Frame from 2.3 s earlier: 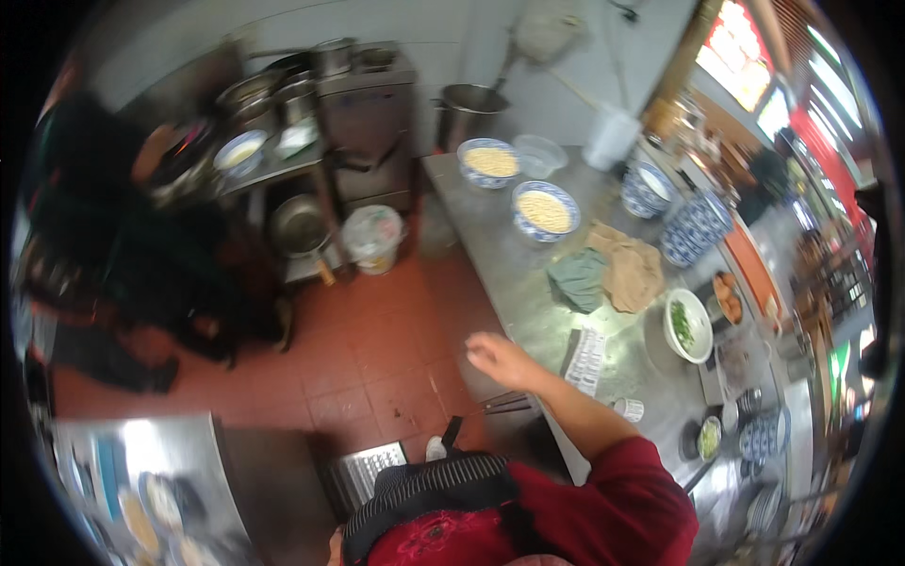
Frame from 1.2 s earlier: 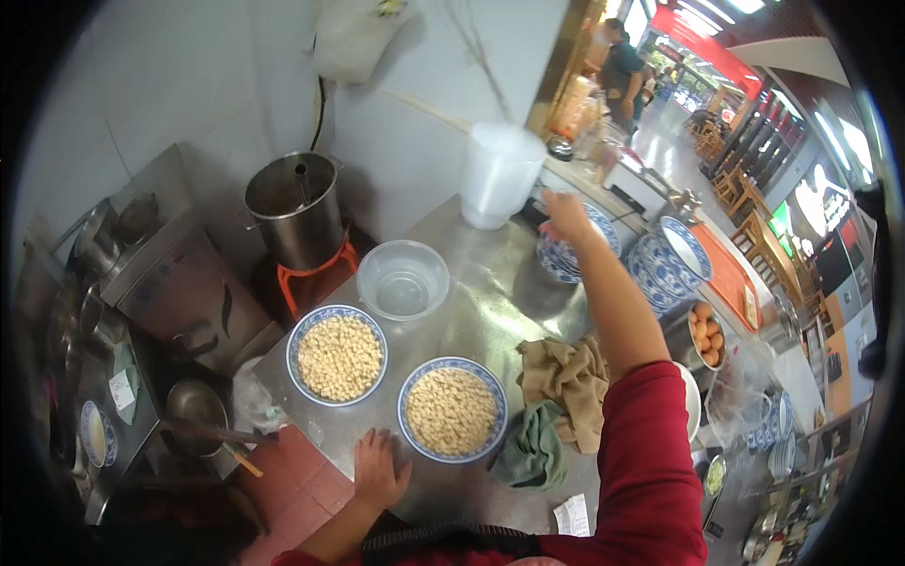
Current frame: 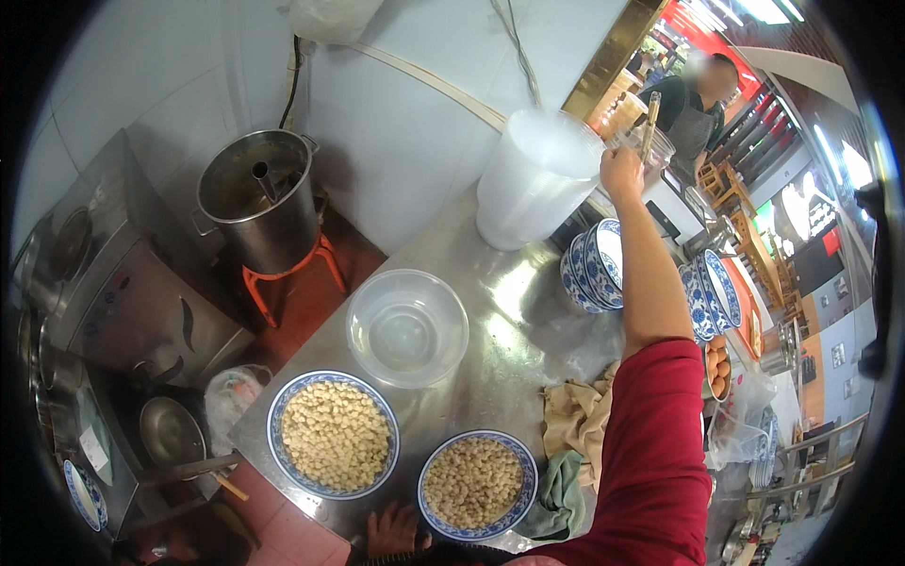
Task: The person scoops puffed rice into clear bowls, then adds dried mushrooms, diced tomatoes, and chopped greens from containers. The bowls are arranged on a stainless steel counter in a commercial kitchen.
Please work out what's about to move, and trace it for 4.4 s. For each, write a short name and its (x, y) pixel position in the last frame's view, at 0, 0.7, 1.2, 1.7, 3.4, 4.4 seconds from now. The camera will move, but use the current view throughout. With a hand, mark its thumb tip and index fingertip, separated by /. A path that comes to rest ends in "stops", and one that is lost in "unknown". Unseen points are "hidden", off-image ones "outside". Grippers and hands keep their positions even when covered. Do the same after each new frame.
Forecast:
clear plastic bowl: (552, 149) (554, 148) (598, 106) (630, 109) (811, 269) outside
clear plastic bowl: (554, 143) (557, 141) (601, 102) (637, 109) (814, 272) outside
left hand: (422, 534)/(411, 509) (412, 525)/(409, 516) (427, 534)/(415, 514) (423, 530)/(406, 506) (412, 530)/(407, 506) outside
right hand: (610, 152)/(612, 157) (603, 153)/(605, 163) (652, 140)/(656, 154) (667, 162)/(654, 163) (795, 324)/(790, 320) outside

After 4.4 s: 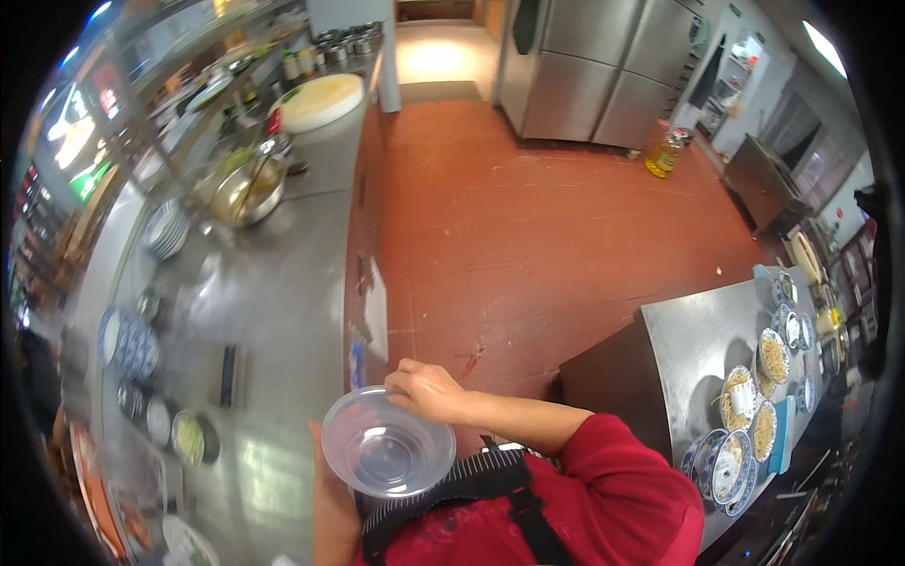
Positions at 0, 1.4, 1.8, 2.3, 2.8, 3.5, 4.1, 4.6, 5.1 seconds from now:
clear plastic bowl: (386, 444) (555, 90) (604, 75) (609, 67) (634, 91) (593, 57) (549, 18) (544, 36) (551, 19)
clear plastic bowl: (387, 440) (654, 124) (647, 124) (655, 106) (651, 84) (616, 51) (594, 24) (600, 27) (603, 24)
stainless steel refrigerator door: (585, 25) (585, 25) (585, 25) (580, 8) (587, 23) outside stops
left hand: (306, 419)/(358, 406) (562, 63)/(561, 67) (613, 54)/(611, 54) (622, 52)/(620, 50) (635, 73)/(633, 72) (593, 37)/(593, 41) (558, 7)/(555, 9) (542, 13)/(540, 13) (555, 5)/(551, 4)
right hand: (394, 397)/(395, 386) (653, 127)/(659, 132) (655, 124)/(655, 127) (665, 106)/(663, 109) (663, 86)/(658, 88) (618, 43)/(617, 45) (598, 15)/(597, 17) stops

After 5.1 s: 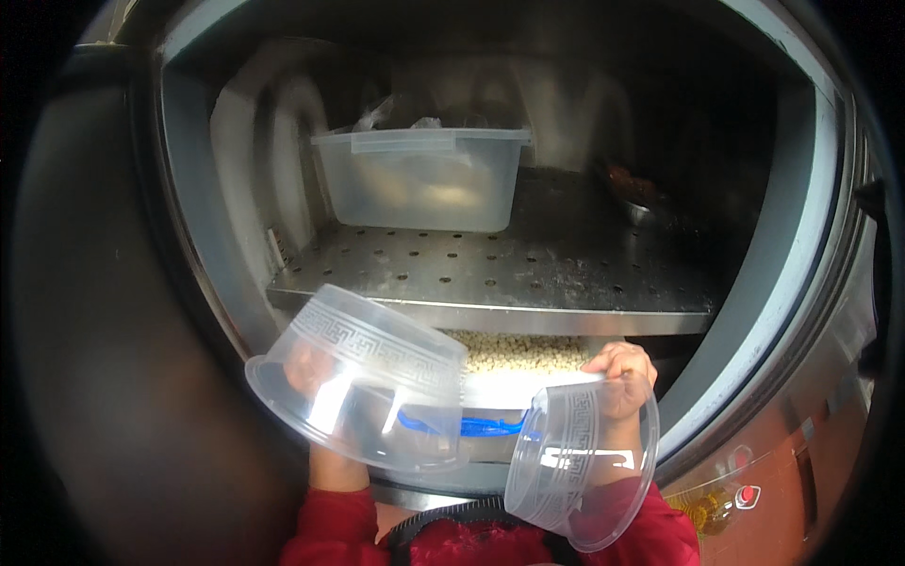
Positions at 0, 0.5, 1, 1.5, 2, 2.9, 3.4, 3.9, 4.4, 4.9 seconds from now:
clear plastic bowl: (368, 379) (325, 492) (320, 410) (369, 408) stops
clear plastic bowl: (583, 460) outside (727, 414) (489, 359) stops
white plastic bin of puffed rice with blue handle: (481, 385) (464, 415) (463, 431) (449, 407) (446, 416) (454, 396) (442, 385) (452, 434) (417, 460) (409, 503)
left hand: (321, 352)/(329, 328) (280, 415)/(279, 392) (278, 453)/(280, 449) (296, 484)/(265, 465) (422, 514)/(433, 488) (394, 484)/(389, 481) (391, 459)/(390, 461) (408, 512)/(410, 516) (490, 561)/outside outside
right hand: (606, 380)/(610, 374) (653, 487)/(658, 469) (689, 349)/(671, 368) (569, 304)/(573, 278) (573, 307)/(568, 287) (430, 233)/(435, 244) (432, 235)/(437, 247) (413, 286)/(417, 294) (356, 352)/(364, 357) (305, 421)/(313, 408)

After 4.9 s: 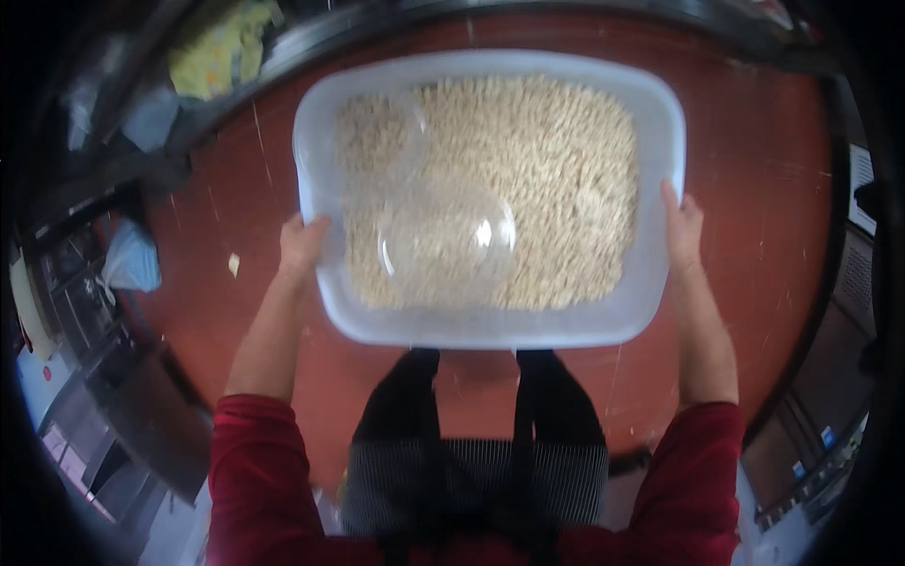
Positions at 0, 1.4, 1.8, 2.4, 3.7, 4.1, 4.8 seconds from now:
clear plastic bowl: (368, 144) (337, 150) (298, 190) (265, 176) (345, 159) (393, 169) (325, 189)
clear plastic bowl: (445, 241) (562, 128) (524, 129) (433, 200) (403, 158) (500, 151) (469, 208)
white plastic bin of puffed rice with blue handle: (488, 198) (459, 188) stops
left hand: (325, 212)/(321, 213) (284, 206)/(288, 195) (249, 240)/(227, 200) (224, 249)/(190, 187) (295, 204)/(259, 148) (338, 224)/(324, 171) (268, 256)/(250, 196)
right hand: (660, 186)/(665, 205) (562, 182)/(592, 100) (510, 192)/(537, 116) (441, 235)/(470, 201) (416, 203)/(446, 140) (485, 227)/(498, 141) (478, 245)/(509, 189)

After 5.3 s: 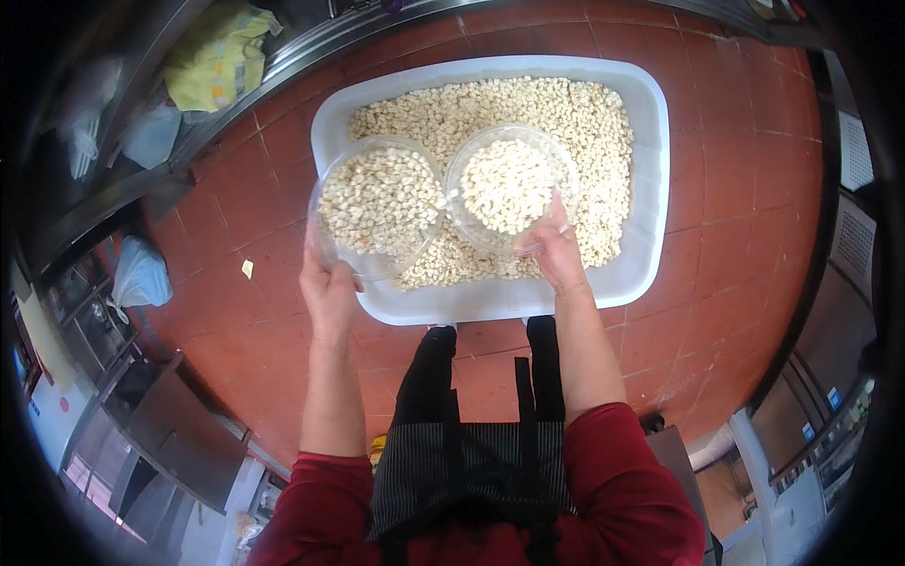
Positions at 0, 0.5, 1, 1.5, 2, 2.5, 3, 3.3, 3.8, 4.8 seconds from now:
clear plastic bowl: (378, 205) (400, 196) (398, 204) (408, 200) (401, 202) (381, 225) (315, 253) (311, 276) (308, 272) (317, 271)
clear plastic bowl: (511, 188) (547, 199) (549, 203) (524, 195) (532, 195) (556, 212) (510, 186) (453, 227) (471, 224) (497, 193)
left hand: (339, 268)/(320, 216) (363, 254)/(342, 207) (359, 261)/(340, 214) (378, 255)/(351, 209) (363, 259)/(339, 211) (351, 273)/(343, 221) (297, 314)/(272, 273) (296, 336)/(271, 297) stops
right hand: (537, 232)/(549, 193) (576, 251)/(600, 209) (584, 244)/(598, 207) (559, 245)/(586, 198) (562, 245)/(585, 203) (570, 249)/(579, 207) (550, 223)/(564, 179) (491, 261)/(494, 215) (500, 249)/(504, 213) (530, 218)/(541, 203)

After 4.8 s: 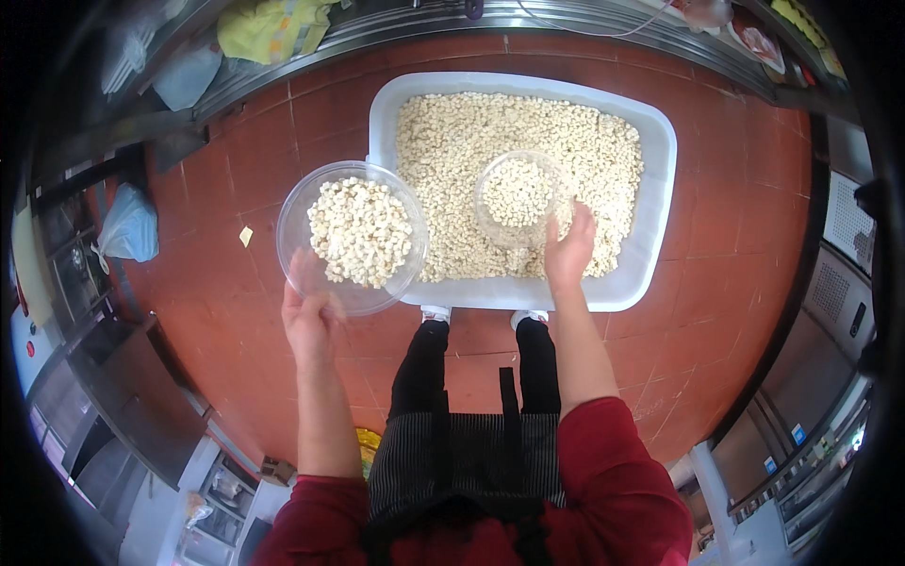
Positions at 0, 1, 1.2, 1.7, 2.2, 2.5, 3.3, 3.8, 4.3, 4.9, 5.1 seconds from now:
clear plastic bowl: (352, 236) (401, 226) (393, 237) (731, 297) hidden hidden hidden hidden hidden hidden hidden
clear plastic bowl: (520, 197) (520, 197) (514, 201) (689, 270) (868, 309) hidden hidden hidden hidden hidden hidden
left hand: (323, 295)/(301, 251) (357, 278)/(344, 234) (346, 290)/(334, 241) (543, 334)/(553, 212) unknown
right hand: (548, 223)/(560, 212) (559, 201)/(572, 191) (553, 215)/(556, 217) (706, 305)/(697, 306) (856, 331)/(854, 330) unknown

